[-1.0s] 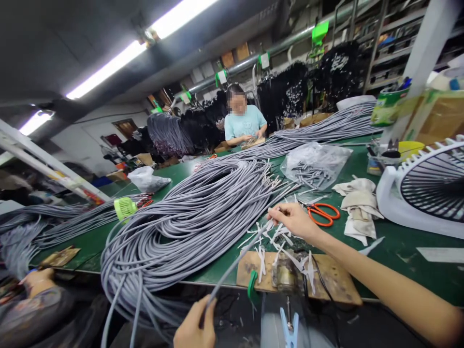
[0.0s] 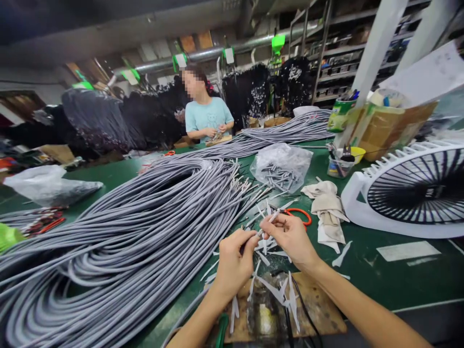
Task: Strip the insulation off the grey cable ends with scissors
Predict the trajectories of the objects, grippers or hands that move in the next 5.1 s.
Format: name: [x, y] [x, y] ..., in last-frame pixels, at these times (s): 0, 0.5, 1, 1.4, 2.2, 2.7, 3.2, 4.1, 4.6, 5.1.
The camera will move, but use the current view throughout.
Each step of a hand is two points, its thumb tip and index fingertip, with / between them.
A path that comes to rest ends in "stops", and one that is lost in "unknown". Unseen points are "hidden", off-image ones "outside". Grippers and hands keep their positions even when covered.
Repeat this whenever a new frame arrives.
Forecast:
grey cable: [257, 235] [254, 232] [248, 229] [248, 228] [245, 228] [251, 236] stops
left hand: [255, 239]/[262, 239] [251, 239]/[257, 229] [250, 237]/[254, 224] [250, 238]/[253, 224] [248, 233]/[248, 230] [253, 241]/[255, 234] [249, 243]/[252, 230] [254, 236]/[255, 234] [250, 239]/[253, 236] [252, 242]/[253, 236]
right hand: [259, 223]/[260, 227] [268, 215]/[263, 219] [263, 226]/[263, 218] [263, 231]/[260, 233] [266, 235]/[263, 234] [260, 235]/[259, 239] [262, 239]/[257, 239] [260, 233]/[258, 238] stops

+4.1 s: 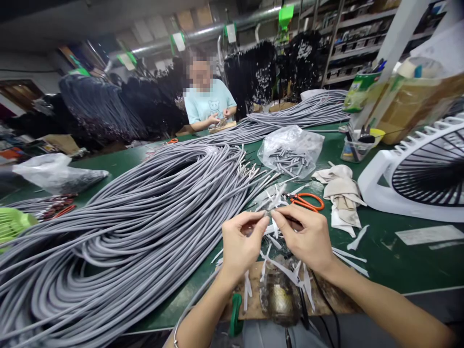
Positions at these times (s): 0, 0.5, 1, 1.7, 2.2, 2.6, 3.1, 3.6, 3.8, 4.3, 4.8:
grey cable: [265, 216] [261, 217] [264, 217] [258, 209] [263, 214] [259, 209] [264, 213] [264, 214] [259, 209] [266, 211] [266, 214]
left hand: [269, 218]/[268, 216] [265, 221]/[267, 218] [266, 223]/[267, 218] [258, 211]/[261, 215] [265, 216]/[266, 217] [261, 213]/[261, 208] [267, 218]/[267, 210] [266, 218]/[266, 210] [263, 211]/[264, 210] [270, 216]/[269, 212] [267, 222]/[269, 213]
right hand: [275, 214]/[273, 219] [272, 214]/[270, 217] [274, 212]/[272, 216] [276, 214]/[273, 216] [275, 219]/[271, 219] [276, 216]/[273, 217] [275, 215]/[271, 217] [275, 222]/[270, 227] [273, 231]/[267, 233] [276, 215]/[273, 220] [276, 217]/[274, 220]

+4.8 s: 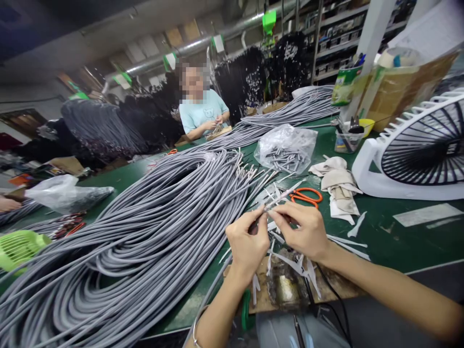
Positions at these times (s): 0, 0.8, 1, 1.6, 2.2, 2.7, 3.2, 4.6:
grey cable: [264, 210] [258, 206] [262, 208] [258, 209] [264, 210] [249, 205] [260, 211] [263, 210]
left hand: [266, 218]/[267, 209] [259, 207]/[263, 208] [265, 213]/[266, 207] [259, 207]/[267, 208] [267, 215]/[272, 213] [251, 204]/[258, 209] [263, 210]/[268, 219] [265, 216]/[269, 209]

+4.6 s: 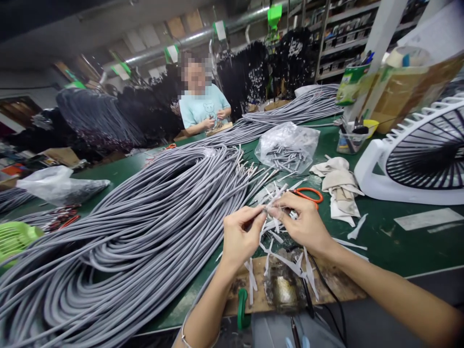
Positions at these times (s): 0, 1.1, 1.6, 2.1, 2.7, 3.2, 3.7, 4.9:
grey cable: [264, 209] [254, 208] [247, 210] [223, 202] [247, 204] [253, 202] [249, 215] [261, 204]
left hand: [266, 215]/[270, 208] [258, 209]/[262, 211] [252, 208]/[254, 213] [232, 199]/[235, 205] [245, 197]/[254, 200] [257, 205]/[256, 198] [248, 202]/[252, 204] [253, 202]/[255, 213]
right hand: [270, 209]/[270, 213] [275, 201]/[277, 207] [258, 211]/[261, 217] unknown

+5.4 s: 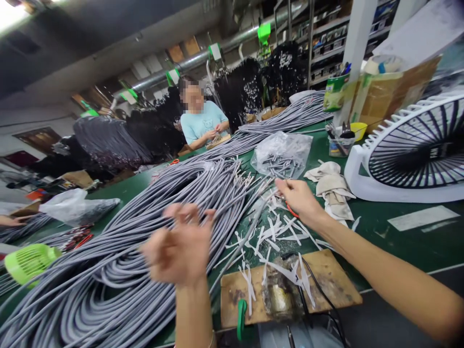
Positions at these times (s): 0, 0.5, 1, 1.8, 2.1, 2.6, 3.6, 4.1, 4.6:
grey cable: [257, 213] [256, 221] [248, 219] [247, 220] [248, 220] [249, 221] [251, 223] [256, 225] [251, 224]
left hand: [171, 237]/[182, 248] [258, 226]/[263, 223] [248, 228]/[251, 214] [247, 228]/[251, 214] [247, 229]/[251, 215] [251, 229]/[252, 218] [250, 230]/[257, 221] [251, 231]/[263, 224] [247, 227]/[242, 221]
right hand: [271, 180]/[278, 199] [270, 198]/[271, 205] [261, 213]/[267, 217] [260, 214]/[266, 216] [260, 215]/[265, 217] [258, 208]/[265, 215] [258, 208]/[265, 216] [262, 199]/[269, 208] [256, 227]/[251, 194]

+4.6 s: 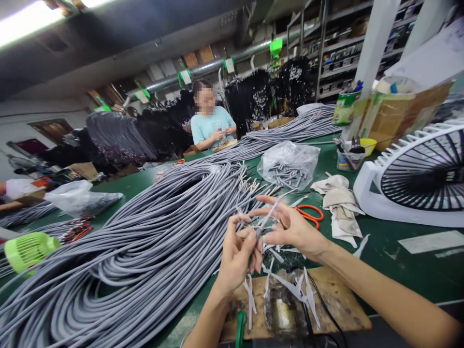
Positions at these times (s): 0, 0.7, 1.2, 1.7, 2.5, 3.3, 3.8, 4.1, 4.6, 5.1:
grey cable: [260, 230] [244, 235] [252, 237] [250, 240] [261, 228] [256, 227] [252, 233] [252, 235] [250, 234] [258, 232]
left hand: [255, 233]/[250, 227] [243, 219]/[250, 224] [241, 219]/[246, 230] [202, 209]/[213, 220] [262, 233]/[259, 224] [256, 228]/[258, 226] [253, 230]/[258, 227] [251, 231]/[261, 225] [247, 229]/[254, 233] [254, 231]/[260, 232]
right hand: [265, 234]/[260, 199] [263, 228]/[262, 215] [259, 234]/[256, 228] [258, 238]/[259, 245] [265, 217]/[266, 218] [266, 221]/[265, 225] [262, 245]/[260, 252] [260, 261]/[249, 265] [262, 265]/[256, 270] [272, 221]/[274, 223]

